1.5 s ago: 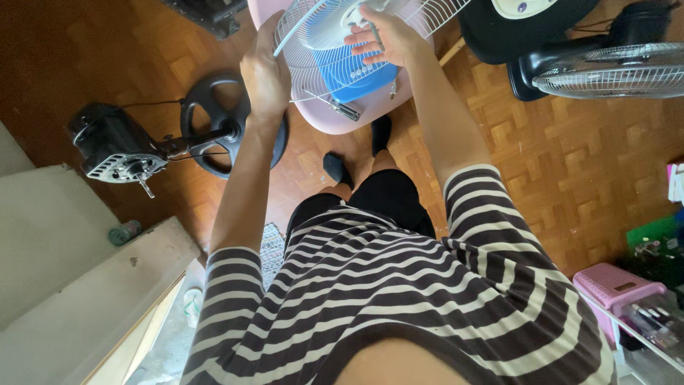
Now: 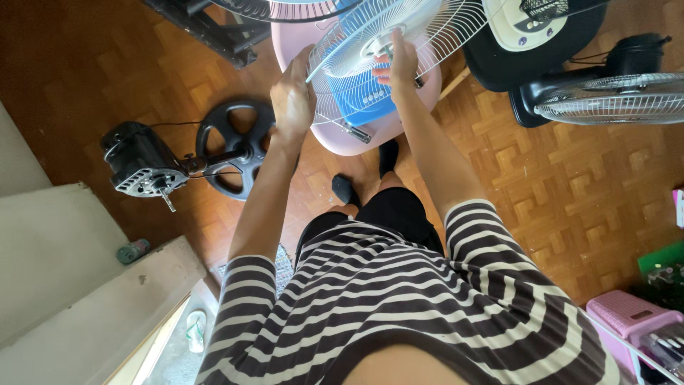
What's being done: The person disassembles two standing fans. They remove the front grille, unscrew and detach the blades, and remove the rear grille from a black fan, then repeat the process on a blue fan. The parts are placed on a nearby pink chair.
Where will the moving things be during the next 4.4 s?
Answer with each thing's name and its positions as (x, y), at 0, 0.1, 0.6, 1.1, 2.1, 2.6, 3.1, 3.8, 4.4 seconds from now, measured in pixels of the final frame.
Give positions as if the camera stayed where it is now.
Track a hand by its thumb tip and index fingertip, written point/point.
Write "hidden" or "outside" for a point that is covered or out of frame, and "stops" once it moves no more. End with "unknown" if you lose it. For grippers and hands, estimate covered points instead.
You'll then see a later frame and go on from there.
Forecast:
right hand: (391, 38)/(395, 42) (392, 35)/(391, 44) (385, 45)/(387, 50) (380, 44)/(394, 38) (382, 42)/(395, 44) (386, 43)/(388, 50) (379, 41)/(389, 42) (382, 43)/(387, 48) (368, 56)/(394, 39)

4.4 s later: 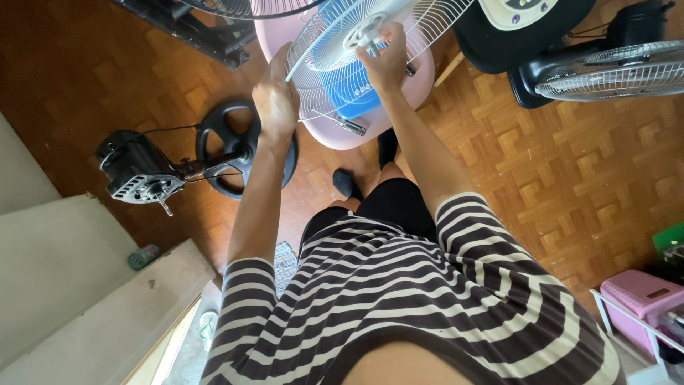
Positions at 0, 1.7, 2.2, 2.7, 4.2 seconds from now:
white wire rear fan grille: (366, 30) outside outside outside (224, 57)
white plastic lock nut: (369, 35) outside outside outside (322, 57)
front fan grille with blue blades: (254, 4) (254, 4) (254, 4) outside (214, 83)
left hand: (283, 71)/(286, 43) outside outside outside (165, 174)/(167, 159)
right hand: (356, 48)/(382, 28) outside unknown

